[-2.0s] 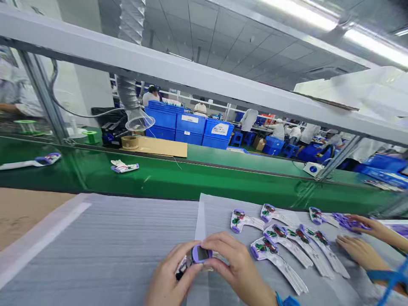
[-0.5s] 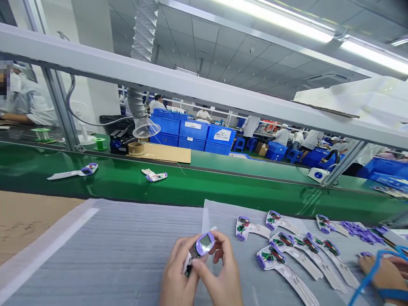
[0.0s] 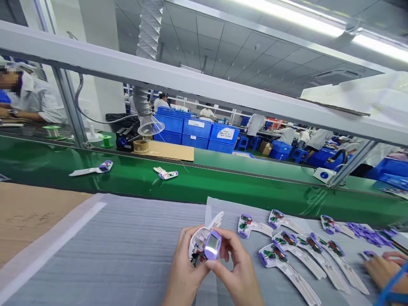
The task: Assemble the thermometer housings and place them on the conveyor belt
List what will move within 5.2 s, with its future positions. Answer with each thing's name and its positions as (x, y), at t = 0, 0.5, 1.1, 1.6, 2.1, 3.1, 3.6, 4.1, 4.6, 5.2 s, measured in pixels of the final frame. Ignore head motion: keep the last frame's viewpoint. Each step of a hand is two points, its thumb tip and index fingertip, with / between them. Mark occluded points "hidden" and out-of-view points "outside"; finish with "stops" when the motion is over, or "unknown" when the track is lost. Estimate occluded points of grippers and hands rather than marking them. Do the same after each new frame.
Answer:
white and purple thermometer housing: (206, 243) (212, 241) (210, 248) hidden hidden (278, 279) stops
white and purple thermometer housing: (166, 174) (166, 174) (166, 174) (187, 174) (198, 185) (213, 257) (210, 259) (212, 264) (206, 246) (209, 247)
left hand: (213, 253)/(206, 232) (217, 251)/(214, 232) (217, 251)/(221, 251) (203, 177)/(203, 172) (210, 172)/(206, 170) (219, 257)/(216, 250) (216, 263)/(214, 252) (219, 270)/(218, 262) (211, 249)/(208, 241) (213, 254)/(205, 235)
right hand: (211, 256)/(213, 232) (211, 254)/(215, 230) (213, 267)/(218, 231) unknown

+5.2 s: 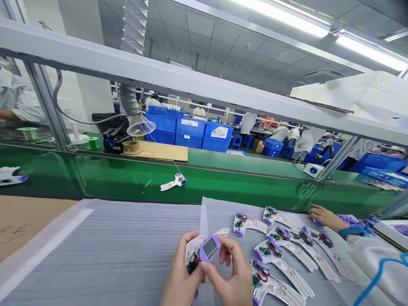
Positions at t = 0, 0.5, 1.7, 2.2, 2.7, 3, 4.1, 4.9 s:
white and purple thermometer housing: (204, 251) (208, 250) (224, 247) (217, 239) stops
white and purple thermometer housing: (175, 182) (175, 182) (175, 182) (216, 176) (221, 258) (217, 290) (211, 277) (204, 252)
left hand: (209, 258)/(201, 239) (214, 259)/(211, 244) (225, 227)/(221, 225) (212, 186)/(209, 185) (208, 242)/(205, 215) (217, 280)/(216, 258) (211, 283)/(214, 265) (204, 257)/(202, 245)
right hand: (205, 257)/(214, 240) (209, 263)/(212, 246) (244, 252)/(241, 229) (241, 229)/(241, 217) (218, 244)/(218, 240) (223, 266)/(209, 262) (219, 272)/(217, 266) (211, 262)/(217, 243)

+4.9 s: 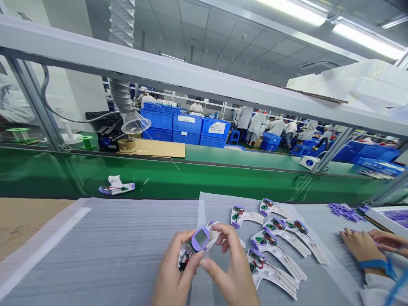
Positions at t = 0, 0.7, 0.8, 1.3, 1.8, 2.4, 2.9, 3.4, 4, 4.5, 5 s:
white and purple thermometer housing: (196, 243) (200, 247) (202, 245) (206, 248) (217, 258) (227, 244) (288, 238) (312, 236) (322, 243) stops
white and purple thermometer housing: (117, 186) (117, 186) (117, 186) (117, 186) (117, 186) (117, 186) (117, 186) (186, 170) (210, 256) (205, 252) (201, 256)
left hand: (199, 249)/(198, 237) (208, 252)/(200, 232) (208, 252)/(203, 233) (205, 252)/(207, 234) (214, 260)/(218, 243) (215, 256)/(220, 243) (195, 187)/(194, 177) (193, 182)/(191, 181) (207, 255)/(207, 231) (209, 257)/(206, 249) (209, 262)/(207, 256)
right hand: (206, 252)/(212, 234) (200, 256)/(208, 233) (201, 255)/(209, 235) (198, 259)/(207, 241) (220, 242)/(219, 251) (223, 252)/(220, 238) unknown

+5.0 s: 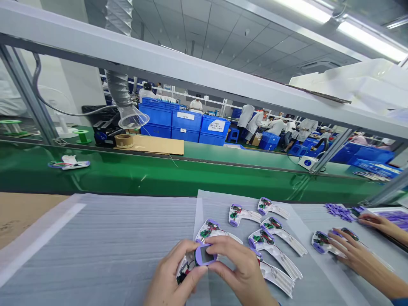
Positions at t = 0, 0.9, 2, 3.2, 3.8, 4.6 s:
white and purple thermometer housing: (199, 258) (193, 249) (195, 246) (206, 261) (251, 232) (373, 256)
white and purple thermometer housing: (69, 163) (69, 163) (69, 163) (69, 163) (69, 163) (189, 177)
left hand: (206, 262)/(205, 256) (199, 249)/(199, 244) (206, 256)/(201, 237) (210, 264)/(213, 250) (208, 229)/(210, 206) (184, 169)/(180, 175)
right hand: (209, 264)/(205, 252) (213, 255)/(210, 258) (197, 259)/(202, 240) (212, 248)/(211, 256) (262, 247)/(259, 241) (258, 213)/(257, 204)

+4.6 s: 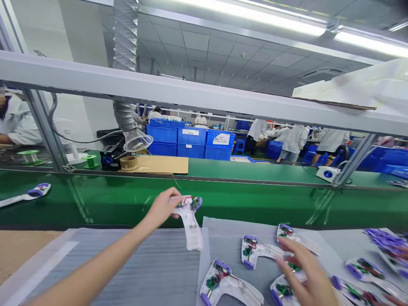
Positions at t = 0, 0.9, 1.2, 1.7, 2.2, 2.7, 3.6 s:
white and purple thermometer housing: (189, 214) outside outside outside outside outside outside
left hand: (186, 196)/(182, 203) outside outside outside outside outside/(194, 300) outside/(207, 299)
right hand: (283, 259)/(279, 242) outside outside outside outside outside/(207, 291) outside/(207, 298)

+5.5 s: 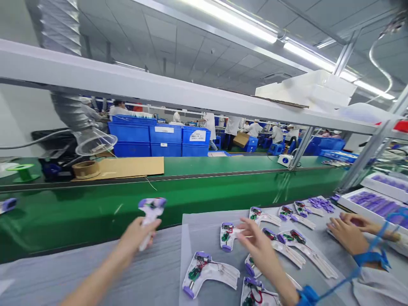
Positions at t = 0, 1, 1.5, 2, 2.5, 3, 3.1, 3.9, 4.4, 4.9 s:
right hand: (240, 231)/(241, 220) outside outside outside outside outside outside outside/(190, 292) outside/(191, 289) outside/(191, 299)

